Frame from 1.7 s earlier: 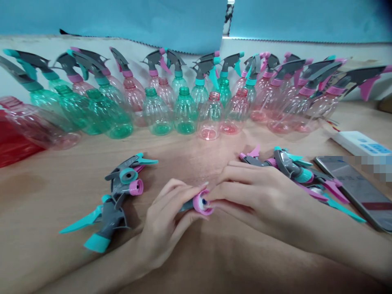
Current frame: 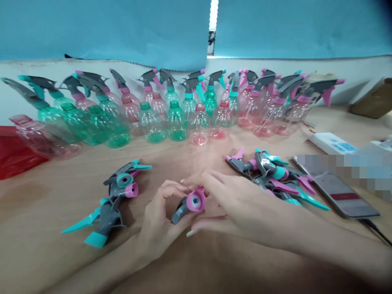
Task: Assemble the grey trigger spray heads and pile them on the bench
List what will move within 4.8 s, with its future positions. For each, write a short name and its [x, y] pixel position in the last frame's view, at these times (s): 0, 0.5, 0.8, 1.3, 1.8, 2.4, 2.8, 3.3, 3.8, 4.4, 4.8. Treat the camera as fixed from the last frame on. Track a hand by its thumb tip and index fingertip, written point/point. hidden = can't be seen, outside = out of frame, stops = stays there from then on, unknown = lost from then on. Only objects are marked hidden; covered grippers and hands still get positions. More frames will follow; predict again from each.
grey spray head with pink collar: [189, 205] [253, 162] [244, 161] [240, 165] stops
grey spray head with teal collar: [123, 176] [123, 176] [123, 176] [123, 176] [122, 176] [164, 202] [182, 210] [179, 204] stops
left hand: [196, 210]/[185, 200] [227, 204]/[221, 181] [220, 195]/[220, 179] [153, 188]/[154, 183] [116, 186]/[138, 180] [168, 209]/[171, 189] [188, 219]/[190, 205] [188, 218]/[189, 200] [185, 215]/[188, 194] [182, 206]/[185, 194] [181, 208]/[185, 198]
right hand: [195, 228]/[192, 196] [261, 168]/[259, 160] [252, 167]/[249, 167] [236, 174]/[238, 176] [166, 200]/[171, 194] [177, 200]/[176, 205] [195, 207]/[194, 214] [192, 209]/[194, 208] [184, 211]/[192, 195] [194, 212]/[192, 204] [191, 210]/[188, 202]

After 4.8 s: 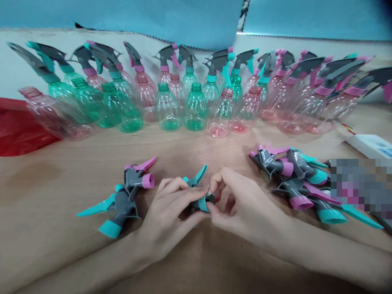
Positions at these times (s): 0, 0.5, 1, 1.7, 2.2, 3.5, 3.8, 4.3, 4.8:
small white ring washer: hidden hidden [215, 191] [207, 198] [205, 199] [203, 201] stops
left hand: [203, 204]/[208, 194] [205, 208]/[212, 199] [204, 204]/[207, 190] [207, 208]/[206, 188] [206, 208]/[206, 189] [204, 205]/[205, 185] [205, 206]/[205, 186] stops
right hand: [215, 208]/[214, 199] [226, 212]/[216, 222] [226, 197]/[233, 192] [221, 194]/[220, 199] [223, 196]/[222, 208] [219, 206]/[209, 206] [221, 209]/[208, 200] [221, 210]/[210, 206] [215, 210]/[206, 205]

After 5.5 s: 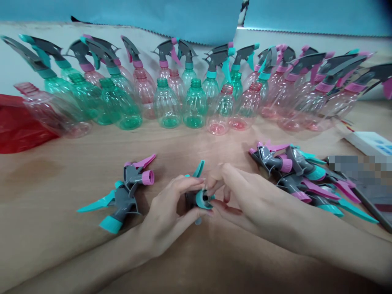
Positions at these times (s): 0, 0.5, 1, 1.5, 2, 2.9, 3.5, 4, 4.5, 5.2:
grey spray head with teal collar: [198, 197] [199, 196] [201, 198] [199, 198] [200, 198] [258, 180] [305, 172] [314, 172] stops
grey spray head with pink collar: [137, 175] [137, 175] [137, 175] [137, 175] [137, 175] [137, 175] [157, 178] [244, 211] [234, 201] [227, 192]
small white ring washer: [205, 198] [203, 197] [206, 200] [204, 199] [203, 199] [269, 181] hidden hidden hidden hidden
small white ring washer: hidden hidden hidden hidden hidden hidden [161, 174] [234, 203] [225, 196] [222, 192]
left hand: [206, 206]/[203, 184] [206, 208]/[200, 181] [208, 208]/[203, 184] [208, 208]/[206, 186] [206, 207]/[205, 186] [182, 191]/[181, 168] [166, 181]/[166, 165] [239, 215]/[242, 198] [228, 204]/[231, 190] [225, 200]/[225, 190]
right hand: [217, 209]/[218, 201] [216, 204]/[220, 202] [218, 202]/[208, 206] [218, 203]/[214, 202] [211, 206]/[210, 205] [268, 194]/[255, 178] [312, 181]/[299, 166] [318, 194]/[308, 174] [242, 205]/[238, 211] [231, 203]/[228, 201]

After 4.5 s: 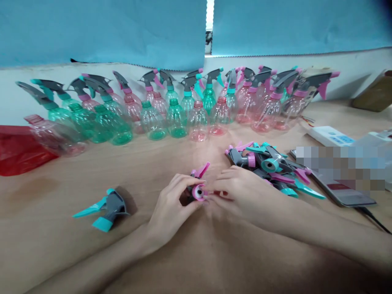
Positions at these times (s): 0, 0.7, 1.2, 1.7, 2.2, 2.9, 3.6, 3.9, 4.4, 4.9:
left hand: [202, 198]/[203, 186] [199, 195]/[198, 186] [198, 197]/[200, 189] [200, 199]/[201, 193] [197, 200]/[202, 196] [201, 202]/[203, 189] [201, 201]/[202, 190] [201, 199]/[201, 190] [201, 200]/[202, 187] [201, 200]/[202, 187]
right hand: [208, 196]/[208, 202] [200, 195]/[199, 195] [200, 196]/[205, 195] [202, 200]/[204, 197] [202, 204]/[204, 198] [207, 190]/[203, 192] [200, 187]/[190, 192] [202, 186]/[193, 189] [208, 187]/[194, 188] [208, 190]/[204, 197]

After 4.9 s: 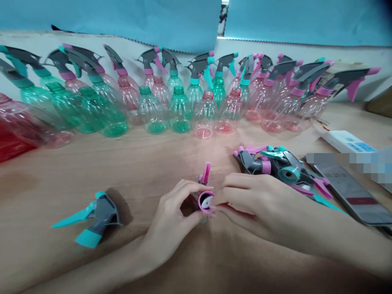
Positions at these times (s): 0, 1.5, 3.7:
grey spray head with pink collar: [205, 198] [205, 200] [286, 156]
left hand: [208, 211]/[211, 196] [206, 212]/[213, 202] [273, 170]/[289, 149]
right hand: [223, 206]/[216, 213] [213, 208]/[214, 207] [255, 287]/[254, 287]

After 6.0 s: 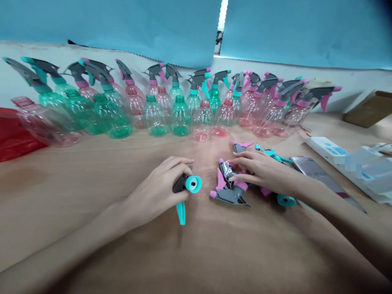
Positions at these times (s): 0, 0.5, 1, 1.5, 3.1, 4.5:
grey spray head with pink collar: [227, 173] [227, 171] [235, 163] hidden hidden hidden
grey spray head with pink collar: [232, 196] [232, 196] [232, 181] stops
grey spray head with teal collar: [185, 188] [202, 186] [192, 179] [194, 183] [193, 184] [196, 189]
left hand: [186, 188]/[191, 184] [212, 192]/[203, 186] [198, 182]/[191, 180] [201, 194]/[201, 176] [201, 198]/[204, 174] [199, 201]/[203, 185]
right hand: [232, 180]/[228, 163] [228, 176]/[226, 167] [229, 187]/[226, 173] [208, 185]/[207, 189] unknown

